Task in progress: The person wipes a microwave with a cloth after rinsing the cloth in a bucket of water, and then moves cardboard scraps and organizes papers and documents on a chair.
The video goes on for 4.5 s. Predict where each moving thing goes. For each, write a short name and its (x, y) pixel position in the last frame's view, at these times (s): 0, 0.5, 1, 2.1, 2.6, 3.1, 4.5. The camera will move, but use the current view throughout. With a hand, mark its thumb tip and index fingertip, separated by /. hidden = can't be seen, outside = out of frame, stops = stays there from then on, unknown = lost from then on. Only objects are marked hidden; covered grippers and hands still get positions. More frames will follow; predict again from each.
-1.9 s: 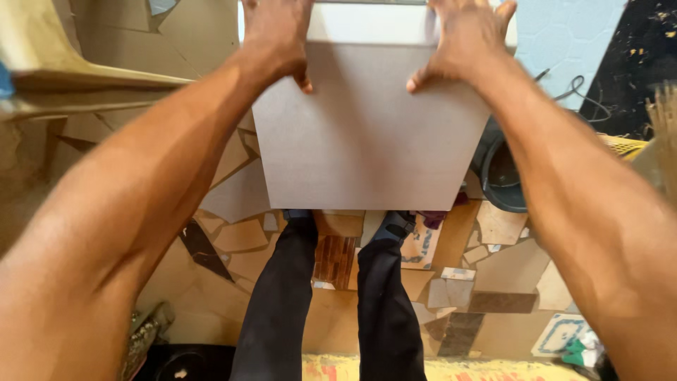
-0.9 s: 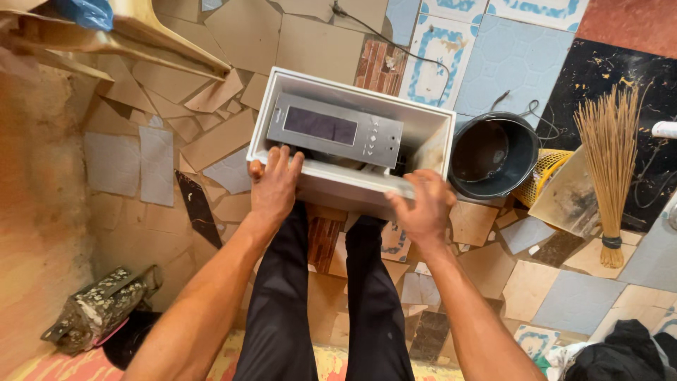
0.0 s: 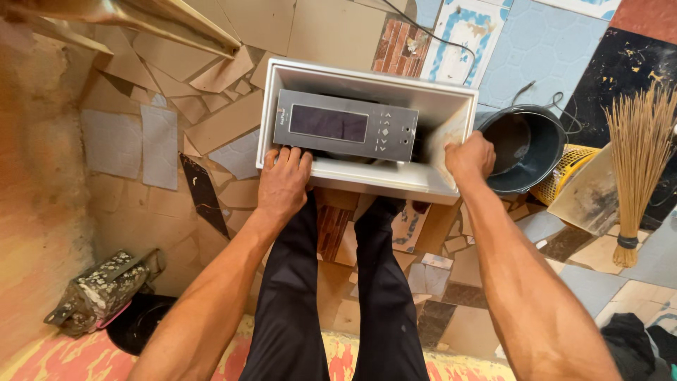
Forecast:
silver microwave: (366, 130) (364, 130) (363, 137) (360, 120) (362, 121) (351, 117) (351, 117)
left hand: (299, 177)/(306, 156) (307, 184)/(309, 157) (312, 154)/(295, 158) (312, 139)/(294, 140) (323, 152)/(313, 148) (473, 232)/(474, 221) (477, 226)/(479, 219)
right hand: (447, 145)/(466, 141) (447, 137)/(465, 136) (450, 148)/(465, 145) (444, 152)/(465, 143) (452, 177)/(461, 191) (481, 220)/(483, 223) (483, 171)/(490, 153)

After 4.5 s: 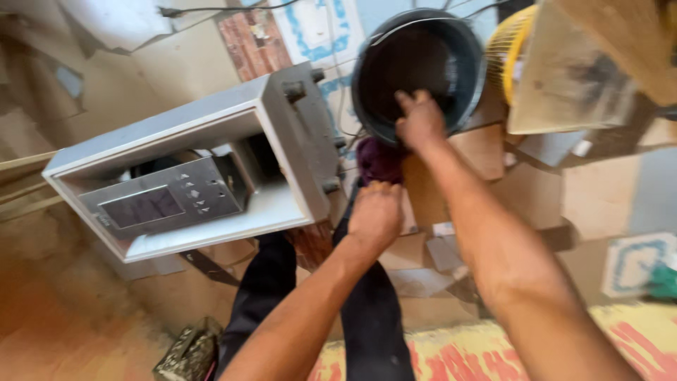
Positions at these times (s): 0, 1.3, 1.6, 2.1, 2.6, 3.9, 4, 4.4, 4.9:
red cleaning cloth: hidden (409, 100) (418, 97) (416, 79) (418, 99) hidden hidden hidden (430, 98)
left hand: (398, 206)/(398, 196) (387, 50)/(414, 61) (427, 70)/(417, 64) (428, 61)/(420, 62) (428, 50)/(426, 70) (434, 50)/(431, 47) (437, 44)/(435, 48) (442, 48)/(436, 53) (473, 31)/(444, 41)
right hand: (402, 121)/(400, 95) (432, 85)/(427, 91) (410, 103)/(419, 79) (401, 106)/(404, 104) (412, 103)/(411, 105) (405, 88)/(418, 95) (408, 92)/(418, 105) (410, 108)/(425, 118) (420, 112)/(440, 106)

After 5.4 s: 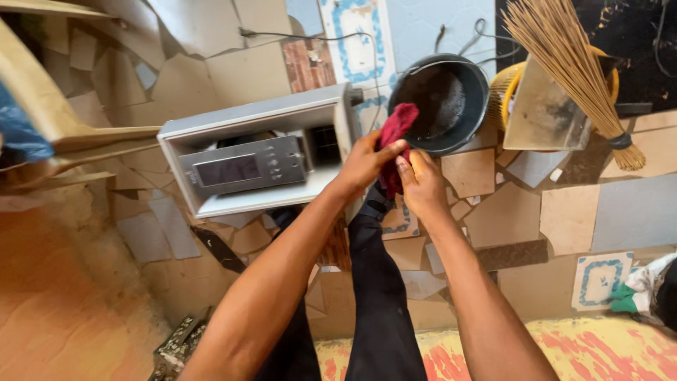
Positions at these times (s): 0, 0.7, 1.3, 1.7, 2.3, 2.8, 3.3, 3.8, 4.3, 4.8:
red cleaning cloth: (395, 143) (231, 209) (160, 257) (175, 274) (202, 258) (192, 242) (203, 239) (218, 252) (213, 288) (211, 280)
left hand: (401, 144)/(401, 141) (195, 205)/(198, 194) (140, 252)/(134, 245) (168, 293)/(158, 265) (157, 272)/(144, 267) (193, 278)/(183, 259) (194, 299)/(191, 286) (177, 286)/(179, 275) (184, 290)/(188, 273) (192, 289)/(194, 245)
right hand: (402, 160)/(406, 158) (269, 184)/(259, 183) (174, 275)/(175, 258) (171, 266)/(190, 256) (261, 269)/(267, 254) (209, 264)/(216, 255) (251, 254)/(264, 240) (268, 253)/(269, 235) (240, 301)/(233, 282) (208, 277)/(222, 239)

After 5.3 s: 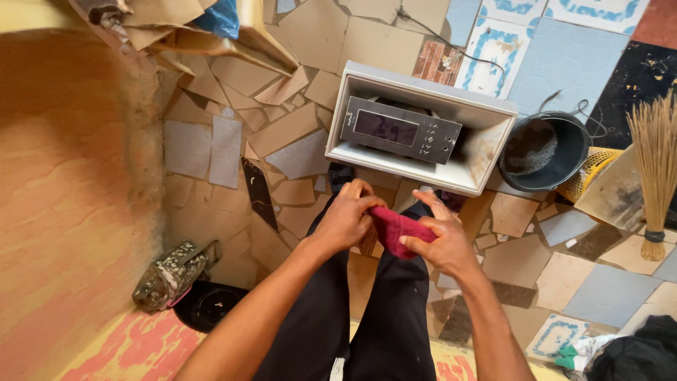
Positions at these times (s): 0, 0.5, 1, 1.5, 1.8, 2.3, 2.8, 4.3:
red cleaning cloth: (400, 232) (447, 135) (380, 115) (353, 108) (464, 139) (353, 107) (442, 130) (429, 173)
left hand: (374, 217)/(382, 204) (328, 140)/(331, 122) (322, 140)/(329, 124) (327, 140)/(332, 124) (328, 145)/(328, 121) (329, 145)/(333, 134) (324, 148)/(328, 122) (329, 158)/(329, 135)
right hand: (406, 239)/(417, 233) (435, 158)/(460, 136) (371, 148)/(371, 131) (342, 144)/(335, 122) (441, 160)/(454, 141) (343, 144)/(337, 123) (407, 148)/(418, 128) (438, 191)/(431, 171)

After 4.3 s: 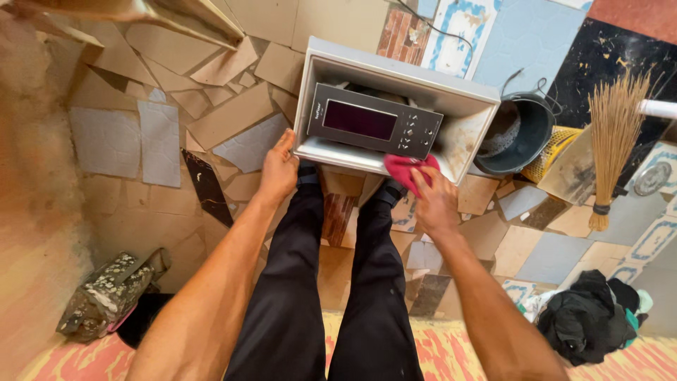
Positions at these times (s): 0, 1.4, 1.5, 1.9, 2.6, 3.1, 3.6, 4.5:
silver microwave: (395, 112) (382, 108) (382, 106) (395, 111) (388, 111) (382, 113) stops
red cleaning cloth: (410, 171) (449, 71) (436, 66) (304, 33) (364, 47) (487, 119) (467, 185) (457, 157)
left hand: (295, 158)/(292, 130) (295, 118)/(299, 117) (294, 119)/(299, 116) (294, 120)/(298, 121) (300, 117)/(296, 116) (298, 116)/(294, 116) (299, 116)/(288, 104) (372, 147)/(350, 111)
right hand: (421, 191)/(413, 170) (452, 67)/(463, 67) (439, 72)/(447, 59) (316, 62)/(315, 37) (366, 72)/(366, 54) (483, 132)/(499, 112) (467, 198)/(477, 180) (460, 182)/(455, 169)

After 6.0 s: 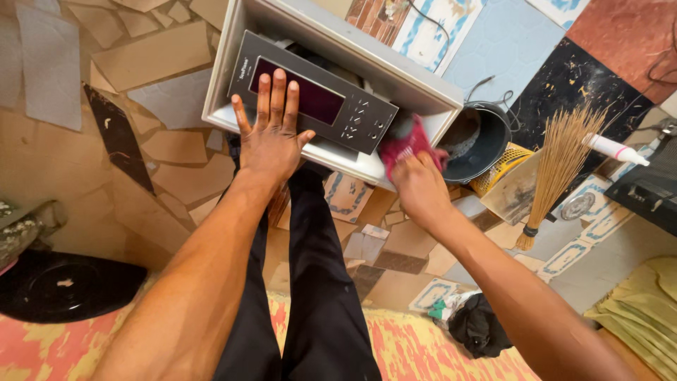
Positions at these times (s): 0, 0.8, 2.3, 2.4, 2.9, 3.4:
red cleaning cloth: (410, 148) (416, 159) (424, 147) (420, 130) (420, 158) (412, 118)
right hand: (403, 186)/(401, 178) (403, 188)/(398, 170) (399, 163)/(400, 154) (395, 156)/(399, 161) (398, 185)/(397, 174) (379, 140)/(381, 139)

